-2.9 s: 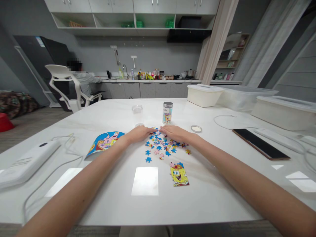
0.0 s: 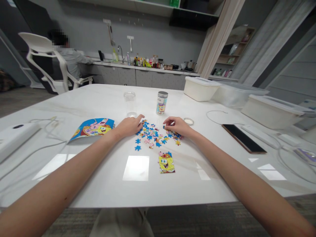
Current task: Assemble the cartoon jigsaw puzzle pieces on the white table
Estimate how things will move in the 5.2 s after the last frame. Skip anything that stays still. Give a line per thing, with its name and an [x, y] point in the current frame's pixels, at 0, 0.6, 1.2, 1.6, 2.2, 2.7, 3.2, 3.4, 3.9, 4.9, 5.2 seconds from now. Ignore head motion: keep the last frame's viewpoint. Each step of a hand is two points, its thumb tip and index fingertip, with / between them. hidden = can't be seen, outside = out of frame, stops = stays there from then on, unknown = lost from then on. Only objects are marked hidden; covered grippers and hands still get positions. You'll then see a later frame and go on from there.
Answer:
pink cartoon mouth puzzle piece: hidden hidden hidden hidden hidden hidden hidden hidden [159, 133] [161, 148] [161, 149]
left hand: [142, 123]/[142, 117] [142, 123]/[143, 118] [142, 123]/[142, 119] [141, 124]/[142, 122] [146, 125]/[144, 122] [150, 131]/[148, 126] [155, 135]/[154, 130] [157, 142]/[155, 135] [156, 140]/[154, 136] [153, 140]/[155, 140] [152, 140]/[155, 140]
right hand: [164, 128]/[163, 125] [168, 124]/[166, 122] [169, 125]/[164, 126] [166, 126]/[161, 126] [159, 130]/[155, 128] [163, 131]/[158, 129] [161, 131]/[158, 131] [161, 132]/[159, 132] [161, 133]/[160, 133] [161, 147]/[160, 149] [161, 148]/[159, 150]

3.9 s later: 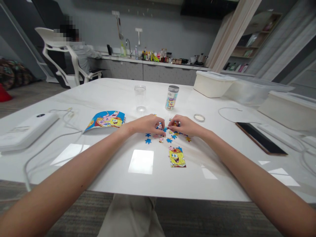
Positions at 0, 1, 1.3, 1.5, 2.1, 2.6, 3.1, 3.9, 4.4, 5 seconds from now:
pink cartoon mouth puzzle piece: [168, 128] [170, 143] [170, 144] [170, 145] [171, 147] stops
left hand: [166, 134]/[163, 131] [163, 134]/[165, 134] [162, 134]/[164, 134] [163, 135]/[164, 134] [163, 135]/[165, 134] [163, 134]/[166, 134] [164, 137]/[167, 137] [148, 119]/[148, 119] stops
right hand: [170, 128]/[169, 128] [171, 142]/[170, 144] [171, 142]/[168, 145] [171, 143]/[168, 145] [170, 145]/[168, 146] [170, 141]/[171, 142] [170, 129]/[171, 130] [185, 116]/[183, 119] [174, 121]/[170, 119] [176, 122]/[172, 121]

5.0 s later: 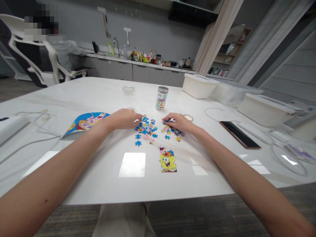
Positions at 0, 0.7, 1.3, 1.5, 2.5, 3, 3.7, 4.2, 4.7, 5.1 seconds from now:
pink and white puzzle piece: [164, 122] [162, 124] [161, 138] [161, 139] [162, 147] stops
left hand: [139, 122]/[139, 122] [138, 122]/[139, 122] [143, 125]/[143, 125] [152, 150]/[157, 148] [154, 156]/[163, 154] [157, 145]/[161, 143] [138, 117]/[135, 119] [140, 120]/[140, 119] [140, 136]/[140, 133] [137, 148]/[138, 143]
right hand: [166, 123]/[162, 122] [163, 124]/[161, 125] [161, 138]/[161, 137] [161, 138]/[159, 138] [162, 143]/[159, 144] [161, 119]/[161, 125] [183, 118]/[180, 119] [179, 123]/[175, 122] [179, 124]/[175, 123] [175, 124]/[171, 123]

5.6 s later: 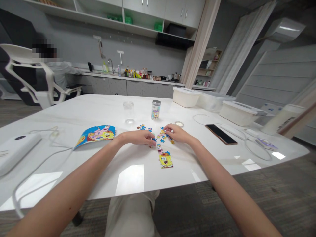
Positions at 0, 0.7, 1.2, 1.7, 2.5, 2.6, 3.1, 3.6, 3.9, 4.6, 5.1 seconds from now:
blue puzzle piece: [154, 140] [156, 139] [157, 145] stops
left hand: [157, 145]/[151, 148] [155, 142]/[159, 141] [157, 144]/[156, 145] [157, 145]/[156, 146] [158, 140]/[157, 142] [157, 138]/[155, 139] [152, 138]/[148, 140] [143, 134]/[141, 134] [134, 133]/[132, 137] [131, 135]/[130, 137] [132, 134]/[130, 138]
right hand: [166, 132]/[164, 132] [166, 134]/[162, 133] [166, 134]/[163, 132] [165, 135]/[163, 134] [162, 144]/[162, 144] [163, 138]/[163, 140] [172, 133]/[170, 133] [178, 131]/[175, 132] [174, 130]/[172, 130] [169, 130]/[167, 129] [167, 131]/[164, 131]

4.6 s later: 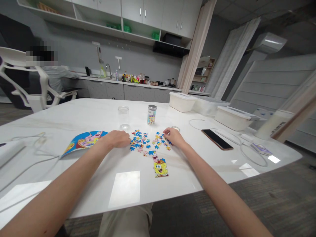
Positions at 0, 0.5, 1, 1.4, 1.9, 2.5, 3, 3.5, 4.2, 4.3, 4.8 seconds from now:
blue patterned puzzle piece: [164, 134] [161, 135] [162, 150] [163, 151] [162, 144] [168, 134] [169, 136] hidden hidden hidden hidden
left hand: [125, 141]/[124, 143] [126, 140]/[125, 144] [125, 140]/[124, 144] [126, 141]/[124, 145] [127, 141]/[124, 145] [131, 138]/[135, 135] [132, 137]/[132, 138] stops
right hand: [165, 136]/[163, 134] [163, 136]/[160, 137] [162, 150]/[162, 146] [162, 153]/[160, 147] [161, 145]/[161, 141] [169, 134]/[169, 132] [173, 134]/[170, 132] [173, 140]/[172, 139] [173, 140]/[170, 139] [174, 140]/[170, 140] [173, 140]/[169, 138]

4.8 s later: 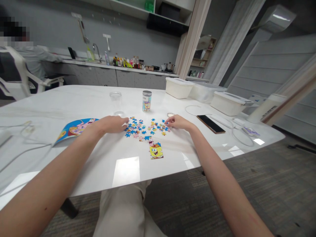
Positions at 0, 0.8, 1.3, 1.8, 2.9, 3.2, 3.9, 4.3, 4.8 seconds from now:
blue and pink puzzle piece: [166, 123] [158, 134] [157, 136] [158, 136] hidden hidden hidden hidden hidden
right hand: [168, 126]/[165, 124] [158, 135]/[157, 134] [159, 135]/[157, 136] [158, 136]/[157, 136] [170, 123]/[170, 124] [167, 122]/[164, 123] [159, 126]/[157, 127] [154, 129]/[151, 131] [157, 127]/[154, 129]

